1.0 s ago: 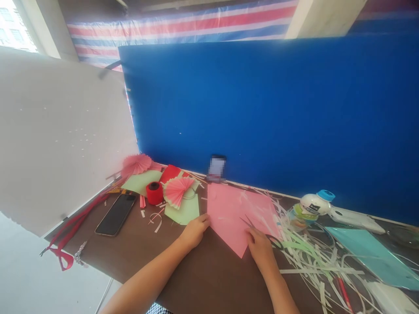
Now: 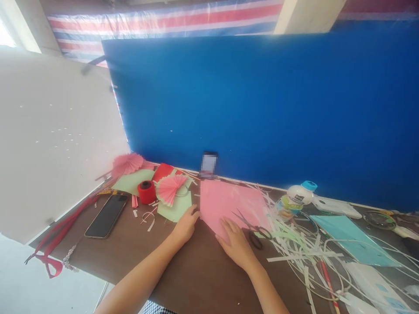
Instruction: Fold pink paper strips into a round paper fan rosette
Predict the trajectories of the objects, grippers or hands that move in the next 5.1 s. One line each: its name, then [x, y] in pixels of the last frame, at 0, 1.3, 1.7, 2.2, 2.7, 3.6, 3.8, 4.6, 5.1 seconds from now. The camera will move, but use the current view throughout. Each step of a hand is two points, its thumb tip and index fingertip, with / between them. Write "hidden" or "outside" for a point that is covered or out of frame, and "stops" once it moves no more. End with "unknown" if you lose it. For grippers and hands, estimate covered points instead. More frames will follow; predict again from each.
pink paper sheet: [221, 217] [212, 223] [221, 255] [213, 228] [210, 224] [222, 233] [219, 234] [223, 217] [222, 223]
left hand: [188, 222]/[202, 214] [202, 220]/[199, 220] [209, 236]/[207, 240] [201, 220]/[200, 218] [197, 215]/[197, 211] [203, 221]/[206, 220] [204, 224]/[207, 218] [205, 215]/[199, 210] [206, 215]/[200, 220]
right hand: [219, 235]/[219, 220] [233, 224]/[230, 214] [233, 223]/[230, 211] [268, 224]/[263, 215] [228, 233]/[222, 222] [234, 228]/[230, 223] [236, 228]/[230, 220] [236, 222]/[243, 209] [237, 221]/[236, 215]

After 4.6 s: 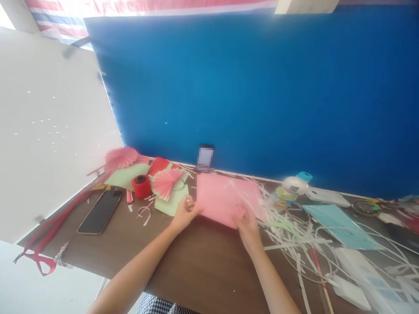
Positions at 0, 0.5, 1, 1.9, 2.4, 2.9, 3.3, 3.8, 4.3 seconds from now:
pink paper sheet: [219, 209] [219, 215] [218, 216] [218, 217] [218, 218] [217, 223] [214, 225] [214, 230] [212, 210]
left hand: [202, 208]/[196, 204] [203, 208]/[197, 213] [202, 207]/[195, 213] [202, 207]/[196, 212] [202, 208]/[195, 212] [202, 213]/[199, 195] [201, 211]/[206, 206] [202, 213]/[209, 212] [194, 204]/[200, 199]
right hand: [233, 214]/[239, 201] [233, 213]/[232, 207] [234, 212]/[232, 206] [234, 213]/[232, 209] [234, 213]/[232, 209] [232, 215]/[229, 215] [229, 216]/[227, 221] [230, 218]/[228, 217] [228, 214]/[224, 208]

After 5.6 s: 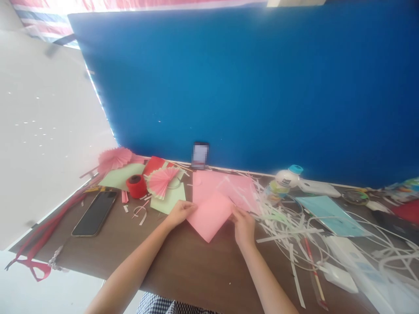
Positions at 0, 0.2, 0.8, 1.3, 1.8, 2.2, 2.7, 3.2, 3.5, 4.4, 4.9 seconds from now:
pink paper sheet: [210, 216] [210, 216] [212, 214] [211, 211] [211, 207] [210, 205] [209, 203] [209, 199] [207, 198] [214, 219] [212, 225]
left hand: [197, 206]/[199, 212] [197, 207]/[199, 214] [198, 208]/[201, 213] [198, 206]/[202, 208] [198, 205]/[201, 208] [197, 205]/[199, 205] [196, 203]/[199, 206] [195, 202]/[198, 203] [194, 201]/[196, 201] [200, 211]/[205, 214] [200, 214]/[204, 220]
right hand: [232, 206]/[228, 207] [232, 206]/[230, 205] [229, 207]/[226, 210] [228, 207]/[225, 207] [226, 206]/[225, 207] [222, 208]/[222, 208] [223, 208]/[220, 211] [221, 208]/[220, 215] [220, 209]/[219, 212] [233, 207]/[236, 219] [233, 208]/[230, 205]

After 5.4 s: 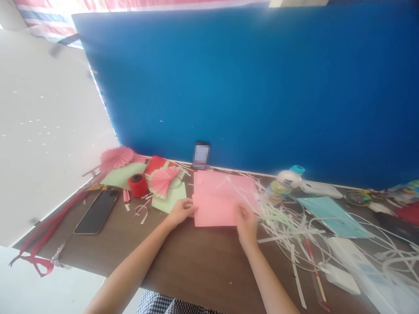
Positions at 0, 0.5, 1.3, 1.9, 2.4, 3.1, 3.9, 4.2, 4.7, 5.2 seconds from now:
pink paper sheet: [215, 210] [210, 212] [209, 204] [213, 200] [213, 206] [212, 210] [208, 216] [207, 217] [208, 220] [211, 213]
left hand: [198, 206]/[197, 203] [192, 202]/[194, 202] [193, 203]/[191, 202] [198, 205]/[194, 194] [197, 204]/[197, 206] [196, 204]/[197, 199] [195, 207]/[199, 205] [195, 207]/[199, 208] [199, 213]/[203, 210] [200, 210]/[200, 216]
right hand: [235, 205]/[234, 204] [227, 210]/[228, 206] [226, 213]/[225, 208] [232, 206]/[232, 207] [229, 207]/[233, 199] [228, 209]/[227, 207] [219, 216]/[214, 214] [218, 216]/[214, 216] [220, 214]/[216, 217] [226, 207]/[229, 197]

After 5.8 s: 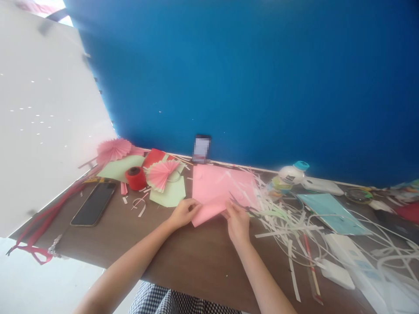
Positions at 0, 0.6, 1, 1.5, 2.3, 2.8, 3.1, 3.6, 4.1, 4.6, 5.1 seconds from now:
pink paper sheet: [210, 211] [209, 215] [207, 216] [206, 216] [205, 202] [207, 205] [208, 213] [210, 199] [208, 201] stops
left hand: [201, 205]/[201, 211] [203, 213]/[200, 218] [203, 211]/[201, 215] [202, 206]/[199, 213] [199, 201]/[199, 205] [201, 204]/[202, 207] [198, 207]/[201, 207] [192, 202]/[194, 199] [195, 205]/[194, 205] [195, 197]/[189, 198] [194, 196]/[192, 193]
right hand: [226, 202]/[224, 201] [226, 202]/[223, 202] [221, 204]/[219, 208] [214, 207]/[214, 211] [210, 207]/[210, 215] [223, 205]/[224, 193] [223, 209]/[222, 204] [223, 207]/[226, 200] [222, 207]/[221, 207] [224, 203]/[225, 201] [219, 205]/[216, 202]

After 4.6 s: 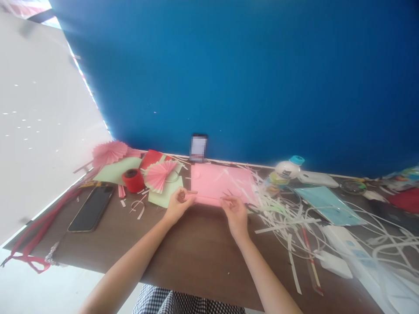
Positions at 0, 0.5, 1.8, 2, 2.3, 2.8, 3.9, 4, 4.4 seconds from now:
pink paper sheet: [208, 200] [206, 200] [204, 209] [206, 209] [204, 209] [201, 212] [198, 200] stops
left hand: [194, 197]/[188, 198] [193, 196]/[191, 193] [198, 198]/[199, 196] [201, 202]/[203, 199] [203, 203]/[205, 202] [192, 193]/[196, 191] [190, 189]/[197, 189] [186, 187]/[195, 187] [197, 196]/[199, 192]
right hand: [223, 201]/[224, 199] [218, 203]/[216, 200] [209, 207]/[207, 213] [209, 207]/[208, 214] [207, 207]/[207, 212] [202, 215]/[205, 222] [210, 205]/[208, 207] [211, 205]/[208, 209] [212, 213]/[205, 205]

